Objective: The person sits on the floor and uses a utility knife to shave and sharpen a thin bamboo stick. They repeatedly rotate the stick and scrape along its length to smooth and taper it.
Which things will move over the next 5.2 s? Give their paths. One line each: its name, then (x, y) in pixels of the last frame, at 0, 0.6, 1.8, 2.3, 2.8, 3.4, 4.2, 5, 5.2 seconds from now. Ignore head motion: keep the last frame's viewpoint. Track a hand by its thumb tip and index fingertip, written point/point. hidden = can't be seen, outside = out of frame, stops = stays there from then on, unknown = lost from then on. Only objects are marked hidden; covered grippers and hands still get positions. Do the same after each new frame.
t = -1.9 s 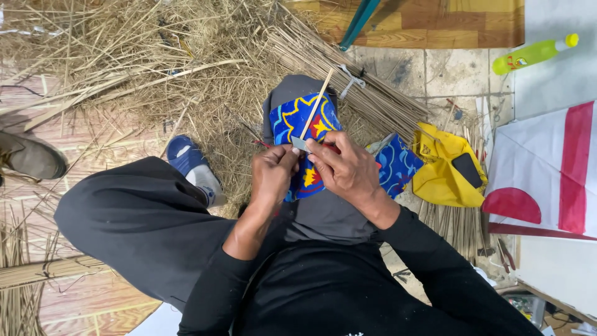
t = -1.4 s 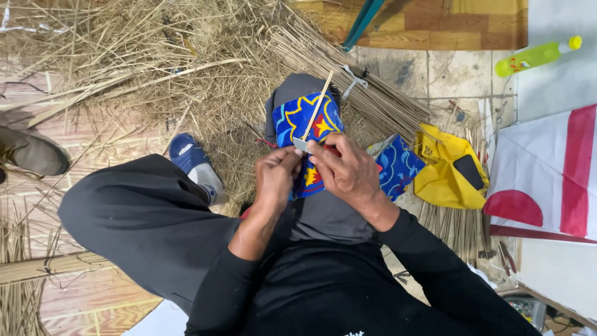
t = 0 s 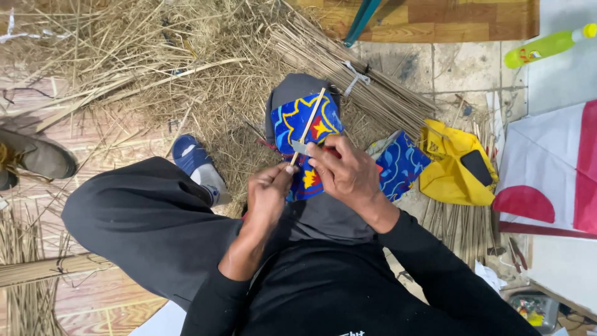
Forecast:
thin bamboo stick: (305, 132) (308, 121) (282, 163) (313, 118) (312, 117) (311, 124) (313, 122) (299, 136) (309, 122)
utility knife: (305, 150) (303, 150) (316, 139) (304, 144) (302, 143) (306, 142) (308, 139) (303, 143) (304, 142)
left hand: (292, 169)/(299, 169) (294, 155)/(302, 156) (269, 204)/(278, 207) (294, 147)/(300, 151) (292, 145)/(298, 148) (292, 154)/(298, 154) (293, 151)/(299, 158) (280, 169)/(285, 177) (289, 151)/(295, 155)
right hand: (313, 160)/(306, 148) (311, 159)/(305, 148) (321, 152)/(318, 141) (311, 155)/(305, 141) stops

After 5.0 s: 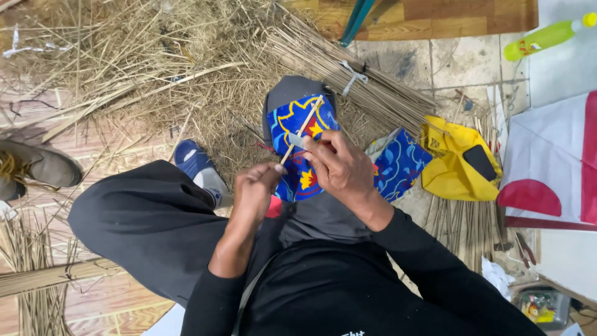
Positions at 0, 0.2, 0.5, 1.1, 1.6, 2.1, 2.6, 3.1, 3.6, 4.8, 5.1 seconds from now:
thin bamboo stick: (298, 135) (309, 121) (297, 141) (312, 114) (292, 149) (288, 156) (297, 146) (290, 158) (290, 157) (309, 115) (295, 143)
left hand: (280, 169)/(286, 177) (289, 151)/(296, 155) (277, 172)/(283, 178) (294, 146)/(300, 151) (276, 175)/(283, 183) (273, 183)/(273, 199) (280, 169)/(286, 174) (274, 185)/(281, 191) (273, 183)/(280, 189) (291, 147)/(298, 151) (280, 171)/(285, 178)

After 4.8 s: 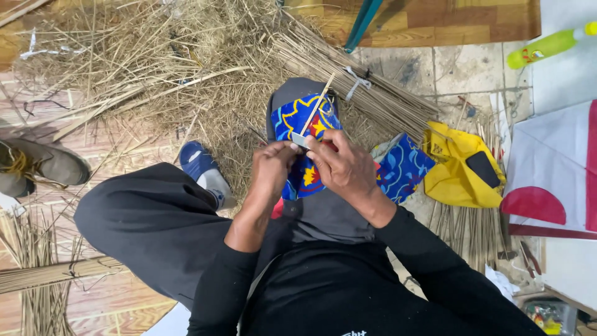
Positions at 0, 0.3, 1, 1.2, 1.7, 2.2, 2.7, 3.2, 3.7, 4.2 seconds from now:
thin bamboo stick: (312, 115) (298, 142) (293, 151) (284, 175) (304, 119) (304, 127) (293, 159) (311, 117) (285, 167) (309, 117)
utility knife: (305, 143) (307, 143) (308, 140) (309, 141) (308, 143) (305, 140) (328, 122) (306, 140) stops
left hand: (295, 146)/(301, 150) (284, 170)/(288, 177) (278, 181)/(281, 194) (268, 212)/(271, 224) (290, 151)/(294, 154) (288, 156)/(293, 160) (273, 186)/(277, 194) (294, 144)/(300, 149) (266, 195)/(271, 200) (294, 144)/(300, 147)
right hand: (312, 152)/(306, 141) (314, 155)/(309, 142) (315, 152)/(309, 139) (312, 152)/(309, 140) (313, 154)/(311, 142) (310, 152)/(307, 141) (332, 136)/(329, 125) (313, 151)/(310, 140) stops

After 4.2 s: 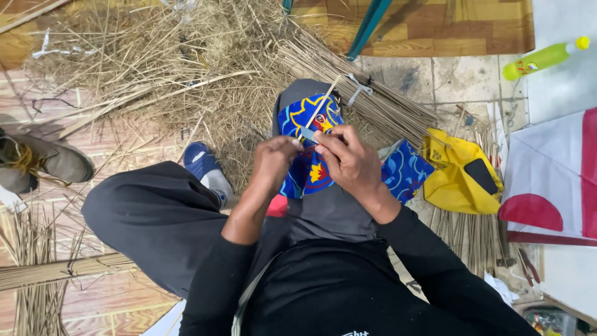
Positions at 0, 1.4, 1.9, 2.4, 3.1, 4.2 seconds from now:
thin bamboo stick: (313, 117) (315, 124) (290, 145) (313, 124) (302, 144) (270, 173)
left hand: (298, 142)/(304, 145) (299, 151)/(304, 154) (274, 175)/(279, 180) (297, 152)/(303, 155) (287, 170)/(291, 175) (256, 205)/(263, 207)

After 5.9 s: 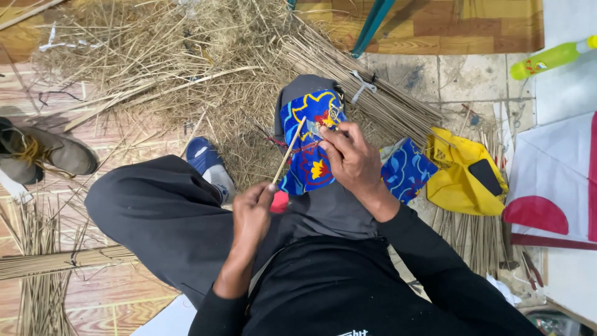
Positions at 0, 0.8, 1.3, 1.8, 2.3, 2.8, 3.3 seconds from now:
thin bamboo stick: (286, 157) (290, 164) (319, 113) (287, 162) (306, 119) (290, 140) (303, 118)
utility knife: (318, 130) (317, 131) (313, 137) (316, 129) (305, 138) (310, 125) (307, 130)
left hand: (272, 188)/(279, 187) (273, 197)/(280, 195) (303, 141)/(310, 145) (270, 195)/(275, 196) (292, 148)/(296, 149) (271, 166)/(277, 169) (286, 144)/(291, 149)
right hand: (323, 144)/(319, 133) (320, 144)/(318, 133) (319, 148)/(317, 139) (319, 144)/(317, 133) (312, 150)/(310, 141) (312, 138)/(311, 129) (309, 142)/(308, 126)

